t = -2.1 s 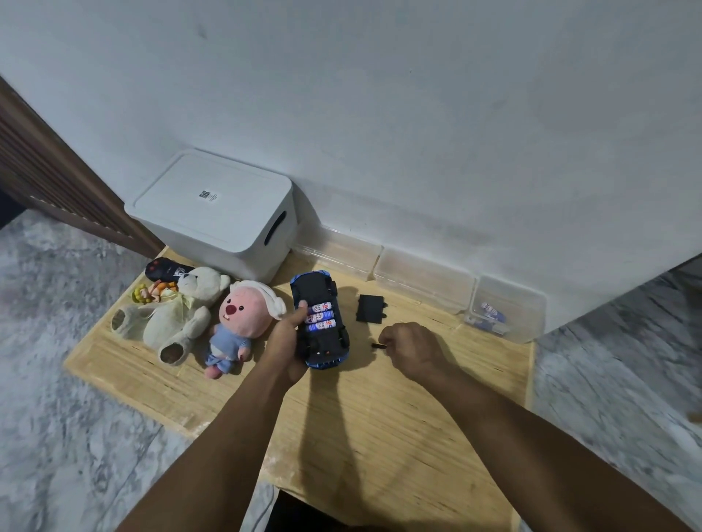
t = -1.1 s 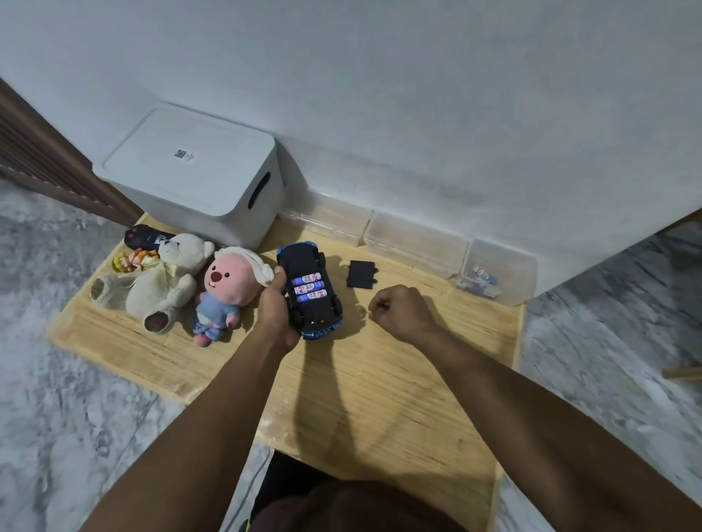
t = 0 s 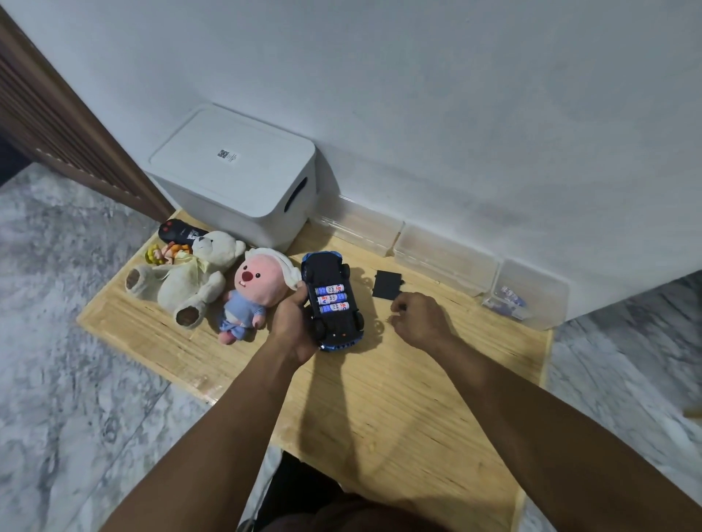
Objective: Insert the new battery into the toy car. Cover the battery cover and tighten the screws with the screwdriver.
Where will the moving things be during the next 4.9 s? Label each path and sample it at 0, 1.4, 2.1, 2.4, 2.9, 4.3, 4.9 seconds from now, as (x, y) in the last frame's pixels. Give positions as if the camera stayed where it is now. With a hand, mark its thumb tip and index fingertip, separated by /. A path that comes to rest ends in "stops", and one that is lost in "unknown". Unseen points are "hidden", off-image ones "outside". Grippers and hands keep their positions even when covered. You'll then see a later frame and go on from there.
blue toy car: (331, 301) (331, 290) (350, 287) (351, 290) (353, 287) (327, 303) (344, 306)
black battery cover: (387, 285) (378, 260) (354, 283) (353, 284) (352, 284) (329, 302) (348, 301)
left hand: (309, 283)/(338, 285) (304, 269)/(332, 277) (327, 262)/(358, 275) (327, 262)/(357, 277) (326, 260)/(360, 273) (328, 299)/(333, 294) (345, 303)/(351, 297)
right hand: (396, 316)/(393, 309) (385, 252)/(394, 243) (359, 271)/(348, 263) (359, 272)/(347, 265) (352, 275)/(350, 256) (398, 318)/(387, 319) (359, 278)/(355, 277)

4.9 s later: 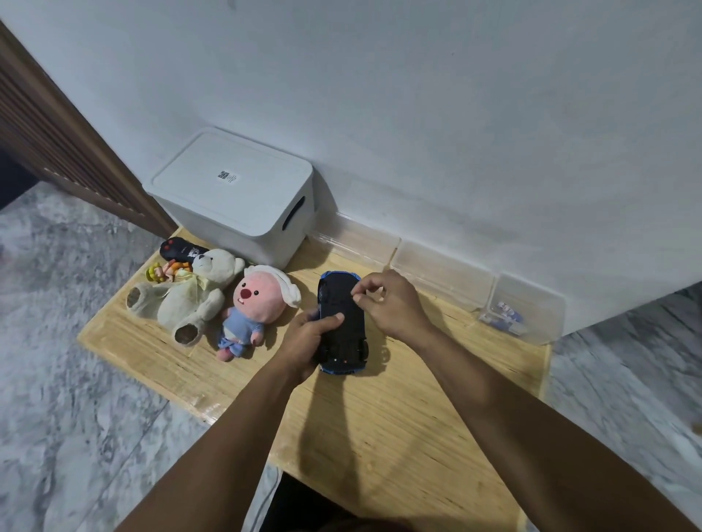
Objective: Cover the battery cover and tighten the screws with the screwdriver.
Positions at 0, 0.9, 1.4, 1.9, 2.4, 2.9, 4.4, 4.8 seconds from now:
left hand: (342, 319)/(348, 313) (349, 315)/(352, 306) (349, 316)/(350, 305) (350, 313)/(349, 300) (350, 318)/(351, 303) (351, 320)/(357, 313) (348, 304)/(353, 307) (349, 304)/(355, 308)
right hand: (355, 295)/(351, 294) (356, 291)/(352, 289) (357, 296)/(358, 291) (353, 295)/(369, 289) (357, 301)/(370, 291) (359, 302)/(372, 293) (383, 267)/(383, 263) (380, 267)/(380, 263)

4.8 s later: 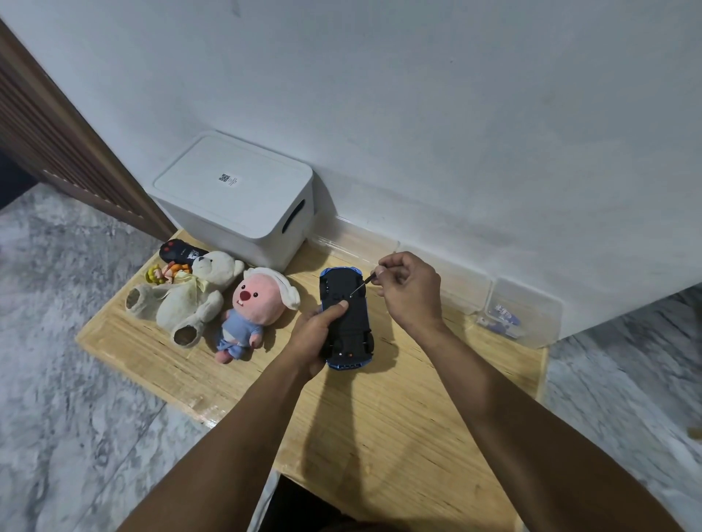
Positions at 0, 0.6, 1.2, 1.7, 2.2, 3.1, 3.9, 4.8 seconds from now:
small black screwdriver: (365, 283) (366, 283) (359, 284) (357, 291) (356, 296) (362, 296) stops
left hand: (348, 306)/(353, 311) (346, 305)/(353, 308) (344, 305)/(349, 308) (344, 306)/(348, 308) stops
right hand: (379, 270)/(379, 265) (383, 270)/(382, 267) (360, 271)/(365, 271) (362, 274)/(363, 278) (355, 275)/(378, 292) (371, 282)/(382, 285) (369, 289)/(377, 285) (365, 282)/(387, 292)

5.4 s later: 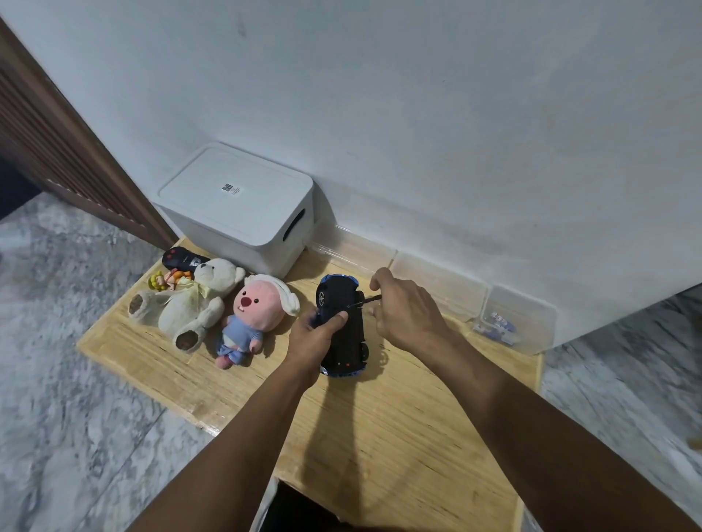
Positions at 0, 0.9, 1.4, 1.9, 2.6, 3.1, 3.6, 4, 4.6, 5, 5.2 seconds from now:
blue toy car: (341, 325) (334, 324) (332, 320) (332, 320) (333, 322) (328, 323) (327, 321) stops
black battery cover: (346, 325) (339, 323) (338, 319) (337, 320) (340, 322) (333, 321) (331, 319) (332, 318) (340, 316) (343, 315) hidden
small black screwdriver: (365, 301) (377, 311) (359, 301) (359, 301) (358, 303) (380, 313) (385, 319) (385, 324) (373, 298) (362, 310) (375, 316)
left hand: (345, 316)/(341, 310) (337, 314)/(336, 309) (336, 312)/(334, 307) (338, 313)/(334, 305) (339, 315)/(334, 307) (322, 319)/(326, 312) (318, 316)/(329, 310) (319, 313)/(327, 309) (329, 311)/(336, 307) (335, 307)/(333, 307) (347, 313)/(325, 308)
right hand: (370, 300)/(376, 288) (391, 319)/(384, 319) (371, 297)/(363, 296) (370, 293)/(367, 296) (365, 290)/(374, 299) (391, 316)/(385, 322) (393, 329)/(389, 328) (393, 333)/(390, 332) (378, 298)/(370, 309) (362, 316)/(357, 314) (387, 327)/(381, 320)

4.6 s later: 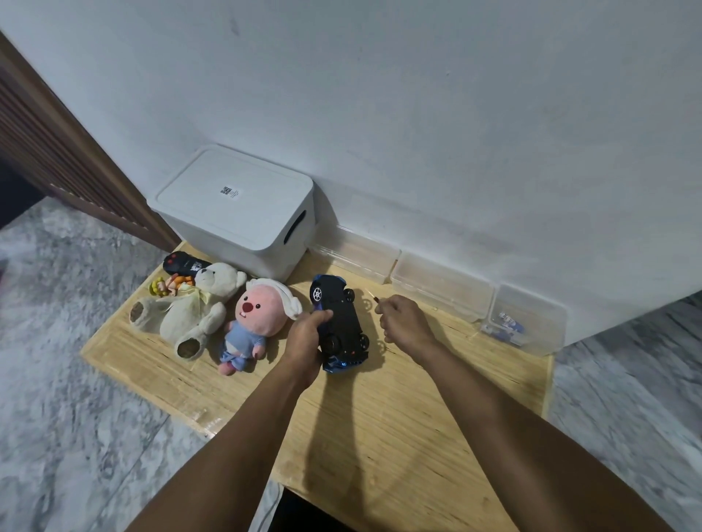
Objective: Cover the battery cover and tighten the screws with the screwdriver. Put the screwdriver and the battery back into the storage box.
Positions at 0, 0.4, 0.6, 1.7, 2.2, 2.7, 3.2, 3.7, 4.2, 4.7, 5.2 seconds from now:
blue toy car: (338, 322) (337, 320) (333, 321) (340, 322) (328, 339) stops
small black screwdriver: (377, 301) (366, 314) (379, 319) hidden hidden hidden hidden hidden (365, 268) hidden hidden
left hand: (332, 315)/(340, 311) (338, 312)/(337, 311) (350, 317)/(328, 312) (343, 316)/(331, 308) (329, 257)/(328, 261) (330, 246)/(332, 252) (327, 244)/(330, 244) (319, 247)/(326, 243) (339, 225)/(341, 239) (335, 230)/(333, 244) (322, 256)/(328, 247)
right hand: (382, 301)/(374, 313) (367, 319)/(361, 318) (393, 330)/(385, 323) (380, 287)/(371, 277) (391, 312)/(383, 308) (375, 281)/(372, 280) (392, 290)/(386, 279) (380, 260)/(384, 246) (375, 277)/(366, 263) (369, 272)/(357, 253) (381, 282)/(378, 266)

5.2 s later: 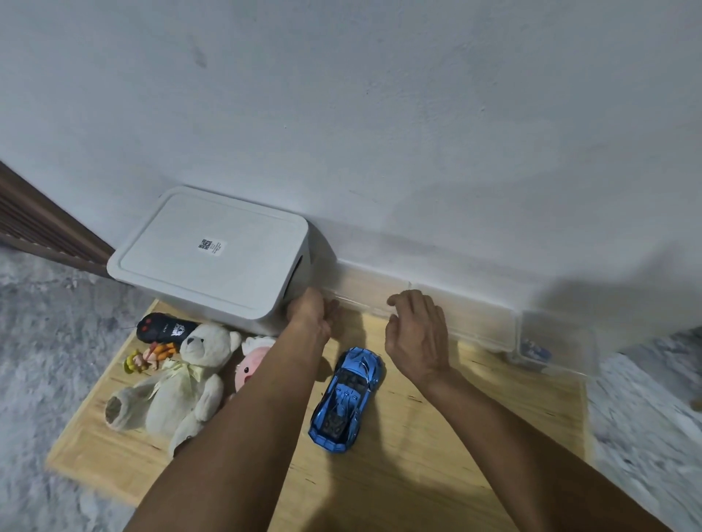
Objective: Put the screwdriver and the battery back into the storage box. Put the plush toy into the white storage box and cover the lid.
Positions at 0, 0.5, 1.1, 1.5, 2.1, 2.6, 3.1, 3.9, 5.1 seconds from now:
blue toy car: (346, 399) (346, 399) (346, 399) (346, 399) (346, 399) (346, 399) (346, 399) (352, 404) (321, 424)
small black screwdriver: hidden hidden hidden hidden (371, 303) (362, 316) hidden hidden hidden
long clear plastic box: (366, 289) (366, 290) (365, 290) (368, 291) (369, 290) (366, 300) (370, 297) (370, 303) (370, 303)
left hand: (326, 302)/(331, 291) (328, 301)/(336, 295) (346, 314)/(331, 304) (347, 332)/(331, 312) (353, 309)/(348, 302) (356, 310)/(347, 278) (365, 323)/(356, 291) (335, 411)/(334, 393) (116, 258)/(111, 260)
right hand: (398, 327)/(391, 309) (402, 338)/(394, 318) (409, 338)/(398, 320) (429, 354)/(434, 307) (416, 336)/(418, 296) (404, 294)/(397, 293) (394, 314)/(399, 309) (364, 402)/(374, 370) (253, 283)/(274, 284)

